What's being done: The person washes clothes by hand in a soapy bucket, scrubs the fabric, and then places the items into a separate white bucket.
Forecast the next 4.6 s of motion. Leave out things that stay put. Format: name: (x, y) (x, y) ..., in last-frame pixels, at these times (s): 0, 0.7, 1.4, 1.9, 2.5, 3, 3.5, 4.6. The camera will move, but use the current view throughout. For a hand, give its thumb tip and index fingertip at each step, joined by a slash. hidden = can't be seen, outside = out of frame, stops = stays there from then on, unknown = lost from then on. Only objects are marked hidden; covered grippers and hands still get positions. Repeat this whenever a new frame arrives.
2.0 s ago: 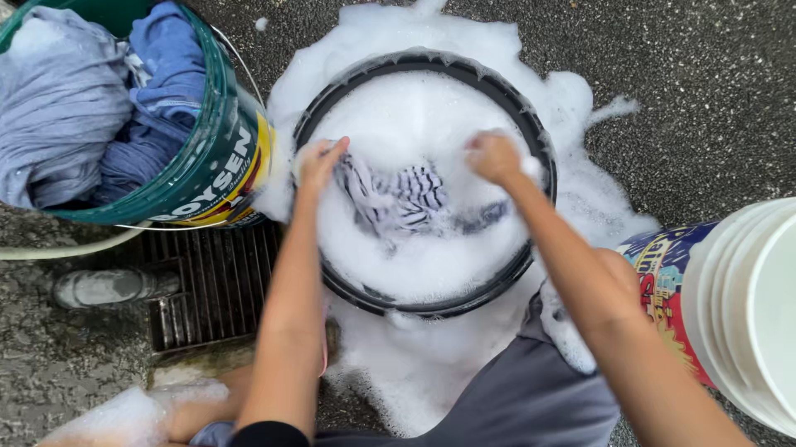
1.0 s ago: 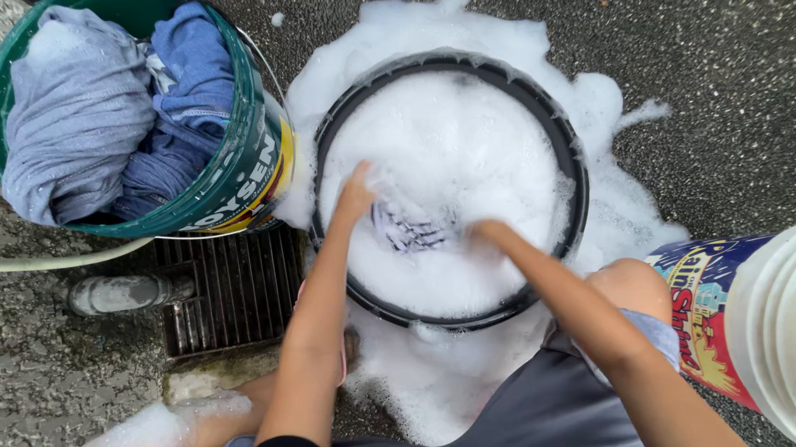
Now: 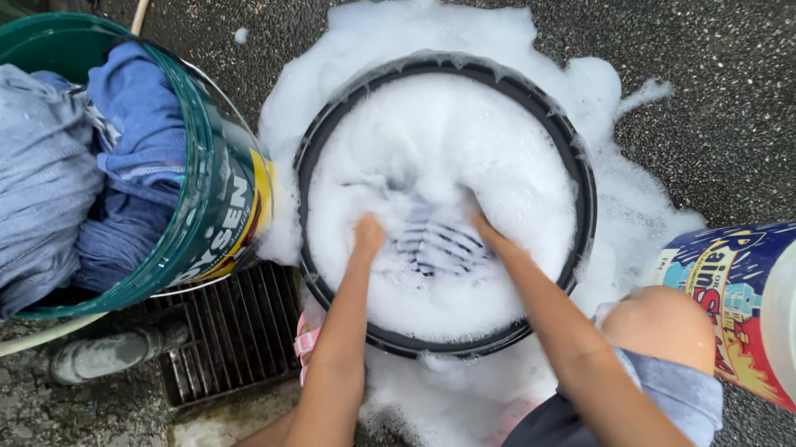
black-and-white striped garment: (435, 242) (425, 207) (442, 233) (454, 212) (471, 220) (454, 184) (421, 209) (458, 176)
left hand: (392, 215)/(386, 205) (394, 191)/(381, 171) (440, 203)/(428, 189) (383, 191)/(363, 172) (436, 196)/(431, 191) (366, 187)/(360, 180) (404, 239)/(391, 226) (441, 248)/(422, 223)
right hand: (448, 221)/(458, 210) (479, 208)/(478, 186) (473, 178)/(479, 182) (485, 183)/(502, 171) (428, 188)/(433, 185) (490, 160)/(514, 149) (465, 229)/(463, 197) (476, 207)/(478, 226)

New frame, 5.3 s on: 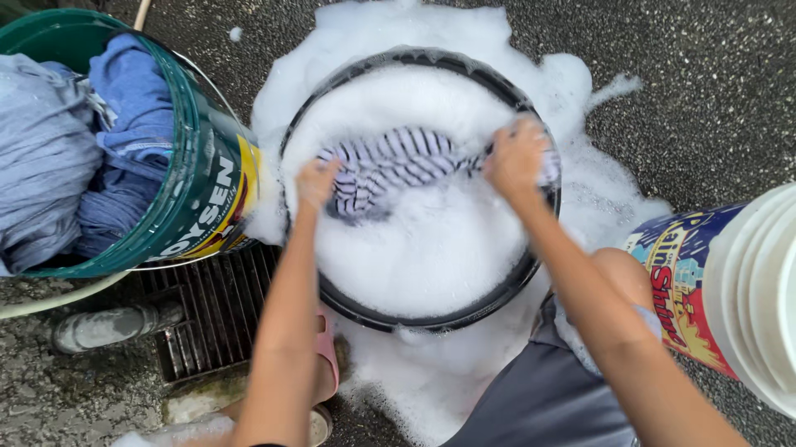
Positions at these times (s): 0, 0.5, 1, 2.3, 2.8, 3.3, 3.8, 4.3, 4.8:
black-and-white striped garment: (398, 165) (403, 198) (428, 175) (415, 194) (428, 141) (408, 156) (413, 122) (424, 150) (410, 189)
left hand: (337, 162)/(331, 154) (348, 190)/(349, 194) (407, 199)/(411, 199) (397, 240)/(394, 231) (303, 138)/(302, 128) (398, 188)/(403, 168) (268, 149)/(243, 94) (425, 164)/(424, 82) (351, 143)/(346, 123)
right hand: (496, 163)/(506, 143) (417, 221)/(416, 216) (473, 190)/(467, 180) (449, 221)/(450, 209) (576, 61)/(557, 43) (461, 166)/(459, 165) (603, 52)/(602, 60) (402, 169)/(394, 159) (421, 113)/(410, 98)

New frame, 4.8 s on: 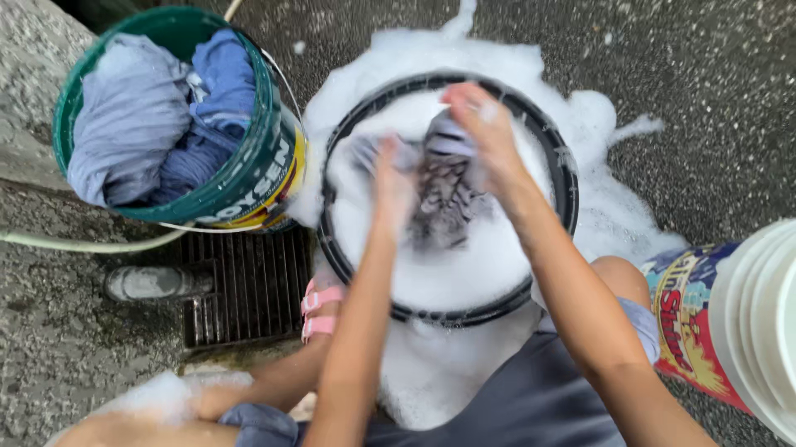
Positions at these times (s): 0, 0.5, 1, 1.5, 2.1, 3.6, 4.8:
black-and-white striped garment: (442, 184) (462, 164) (442, 199) (441, 189) (445, 197) (446, 160) (437, 193)
left hand: (393, 143)/(390, 126) (452, 192)/(449, 151) (446, 178)/(447, 176) (418, 165)/(439, 166) (412, 155)/(427, 157) (307, 167)/(346, 148) (355, 170)/(384, 162)
right hand: (462, 109)/(453, 99) (459, 67)/(457, 69) (466, 196)/(489, 188) (410, 161)/(415, 167) (446, 249)/(449, 220) (581, 96)/(581, 89) (478, 132)/(481, 132)

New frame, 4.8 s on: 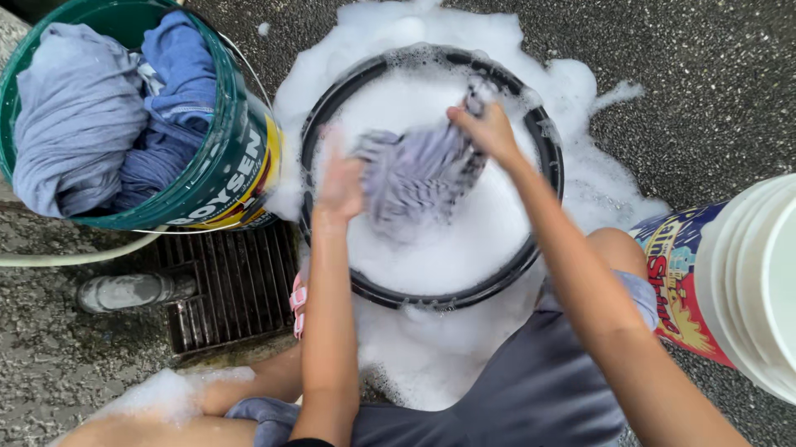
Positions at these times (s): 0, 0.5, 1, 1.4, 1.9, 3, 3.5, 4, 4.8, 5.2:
black-and-white striped garment: (420, 171) (422, 159) (389, 165) (410, 182) (412, 185) (489, 89) (574, 217) hidden hidden hidden
left hand: (334, 151)/(364, 141) (324, 136)/(389, 119) (393, 188)/(377, 176) (316, 140)/(328, 140) (390, 206)/(358, 157) outside (501, 127)/(513, 158) unknown
right hand: (460, 104)/(463, 104) (439, 213)/(454, 178) (388, 188)/(403, 149) (474, 176)/(493, 123) (436, 167)/(445, 146) (592, 128)/(529, 104) (736, 199)/(601, 141) unknown

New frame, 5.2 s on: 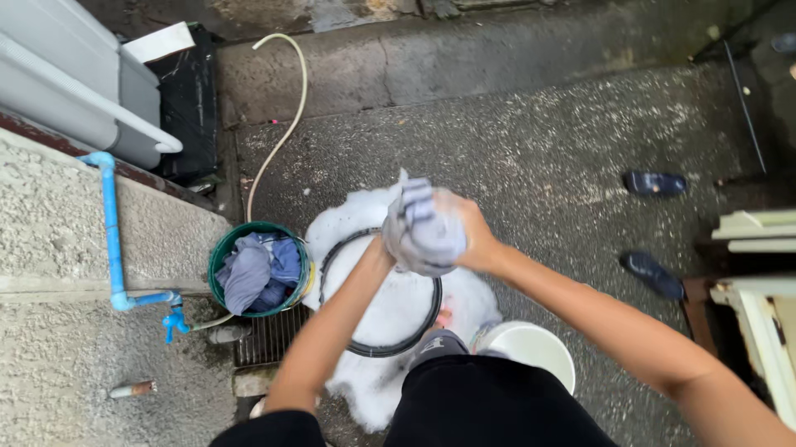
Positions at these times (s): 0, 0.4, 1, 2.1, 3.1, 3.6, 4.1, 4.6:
black-and-white striped garment: (423, 227) (431, 156) outside outside outside outside stops
left hand: (441, 208)/(445, 212) (447, 134)/(444, 141) outside outside outside outside outside outside
right hand: (413, 244)/(406, 221) (431, 202)/(418, 195) (444, 3)/(437, 3) outside outside outside outside outside

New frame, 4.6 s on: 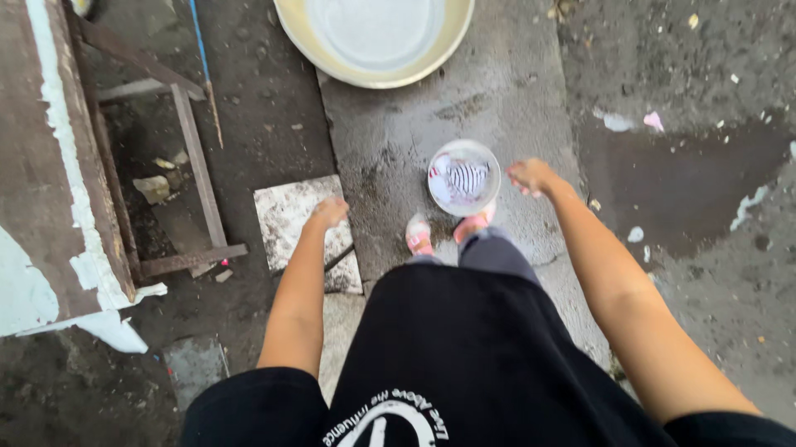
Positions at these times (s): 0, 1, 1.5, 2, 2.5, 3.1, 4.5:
left hand: (349, 206)/(347, 213) (307, 253)/(306, 257) (323, 163)/(322, 165) (377, 336)/(376, 340) outside outside outside
right hand: (509, 175)/(507, 175) (410, 132)/(410, 130) (422, 126)/(421, 124) (358, 165)/(365, 158) (363, 440)/(360, 434) outside outside

